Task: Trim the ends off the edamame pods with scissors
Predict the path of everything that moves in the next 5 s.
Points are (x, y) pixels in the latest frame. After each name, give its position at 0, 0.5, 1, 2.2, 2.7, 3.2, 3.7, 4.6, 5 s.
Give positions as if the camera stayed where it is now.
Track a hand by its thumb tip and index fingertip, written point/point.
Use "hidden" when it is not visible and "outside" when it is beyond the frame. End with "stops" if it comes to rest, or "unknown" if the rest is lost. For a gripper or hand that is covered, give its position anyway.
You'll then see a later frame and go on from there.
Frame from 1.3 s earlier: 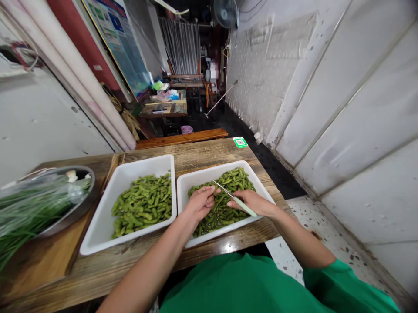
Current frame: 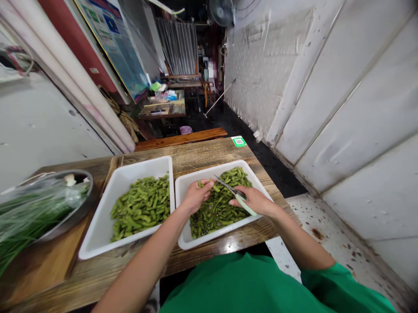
handful of green edamame pods: (201, 184) (204, 188) (207, 193) (202, 190) hidden hidden hidden hidden hidden
left hand: (215, 184)/(216, 183) (216, 186)/(216, 190) (219, 194)/(219, 198) (215, 191)/(215, 191) (171, 182)/(177, 171) (208, 202)/(209, 203) (213, 191)/(212, 189) (210, 191)/(204, 190) (218, 194)/(216, 197)
right hand: (232, 203)/(233, 195) (229, 205)/(232, 198) (233, 210)/(237, 208) (231, 206)/(235, 207) (236, 203)/(238, 202) (237, 203)/(237, 197) (237, 205)/(236, 199) (231, 207)/(235, 205) (230, 209)/(233, 208)

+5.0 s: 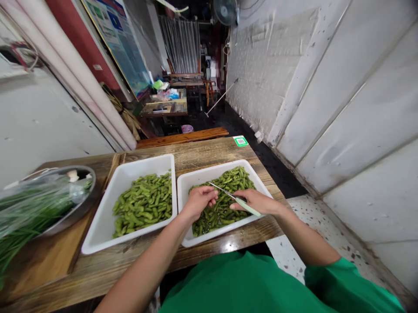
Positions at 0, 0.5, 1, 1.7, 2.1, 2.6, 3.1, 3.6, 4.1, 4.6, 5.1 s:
scissors with pale green handles: (234, 198) (243, 193) (243, 194) (241, 195) (236, 198) (234, 201) (235, 199) (233, 197) (232, 198) (241, 193) (243, 191)
handful of green edamame pods: (212, 191) (202, 184) hidden hidden (208, 191) (208, 192) (208, 192) (211, 188) (211, 192) (212, 186) (213, 182)
left hand: (221, 192)/(218, 195) (211, 181)/(211, 187) (208, 199)/(209, 198) (216, 197)/(214, 198) (222, 191)/(219, 192) (221, 191)/(217, 194) (217, 189)/(211, 191) (213, 184)/(210, 188) (214, 188)/(209, 192) (215, 187)/(218, 186) (219, 184)/(218, 186)
right hand: (233, 208)/(235, 206) (240, 201)/(242, 200) (239, 201)/(242, 200) (238, 204)/(240, 200) (234, 210)/(234, 203) (231, 210)/(233, 206) (232, 209)/(235, 205) (230, 206)/(231, 203) (229, 207)/(236, 208) (238, 201)/(241, 200) (240, 199)/(243, 200)

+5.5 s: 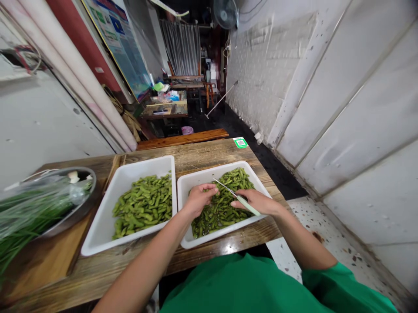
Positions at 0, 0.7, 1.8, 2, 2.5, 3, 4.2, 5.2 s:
handful of green edamame pods: (209, 190) (208, 193) (155, 184) hidden hidden hidden hidden hidden
left hand: (220, 189)/(218, 188) (212, 190)/(210, 191) (164, 183)/(159, 177) (178, 187)/(178, 185) (207, 203)/(207, 203) (221, 192)/(219, 191) (218, 200)/(216, 196) (210, 188)/(207, 187)

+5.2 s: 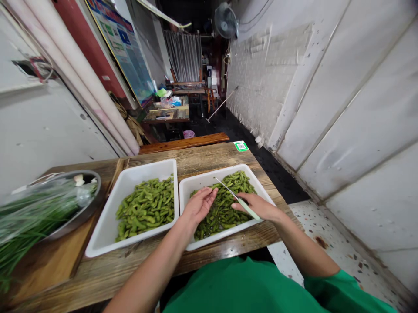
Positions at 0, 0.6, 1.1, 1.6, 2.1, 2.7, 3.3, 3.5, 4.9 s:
handful of green edamame pods: (212, 190) (215, 196) (217, 201) (198, 184) (202, 187) (208, 191) (209, 190) (208, 191) (202, 191)
left hand: (212, 190)/(208, 189) (220, 193)/(220, 189) (221, 195)/(219, 192) (205, 187)/(206, 186) (212, 191)/(212, 191) (213, 186)/(210, 186) (210, 187)/(208, 187) (211, 187)/(208, 188) (215, 192)/(211, 190)
right hand: (234, 206)/(236, 205) (232, 208)/(235, 210) (231, 209)/(234, 211) (236, 205)/(242, 206) (237, 207)/(239, 204) (233, 206)/(236, 206) (227, 207)/(231, 208) (225, 209)/(230, 209) (235, 209)/(240, 208)

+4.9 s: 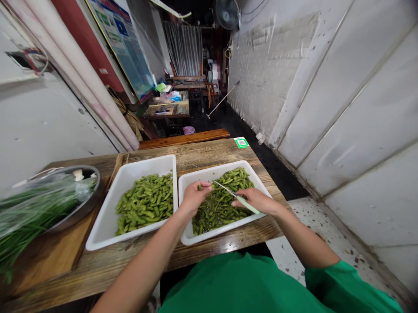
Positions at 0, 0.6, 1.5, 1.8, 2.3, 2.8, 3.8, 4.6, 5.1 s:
handful of green edamame pods: (201, 187) (205, 188) (214, 184) (217, 183) (209, 186) (209, 195) (207, 192) (181, 189) hidden
left hand: (214, 188)/(210, 186) (211, 187)/(210, 186) (217, 192)/(217, 190) (225, 186)/(226, 186) (218, 188)/(217, 186) (217, 191)/(215, 192) (211, 187)/(210, 186) (183, 181)/(185, 178) (145, 193)/(146, 187)

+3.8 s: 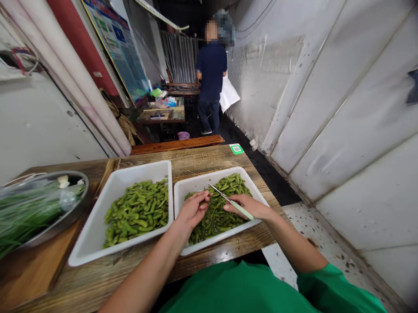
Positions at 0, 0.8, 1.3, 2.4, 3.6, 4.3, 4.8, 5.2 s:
scissors with pale green handles: (231, 202) (236, 200) (235, 200) (238, 196) (229, 204) stops
handful of green edamame pods: (204, 199) (178, 196) hidden hidden hidden hidden hidden hidden
left hand: (209, 194)/(208, 193) (180, 188)/(182, 185) (139, 201)/(140, 194) (204, 211)/(206, 212) (212, 196)/(213, 199) (207, 195)/(204, 194) (211, 196)/(209, 192) (216, 200)/(214, 199)
right hand: (225, 210)/(233, 212) (230, 207)/(231, 205) (230, 207)/(232, 206) (233, 200)/(234, 202) (228, 217)/(227, 209) (231, 212)/(233, 210) (229, 211)/(230, 211) (228, 213)/(234, 215)

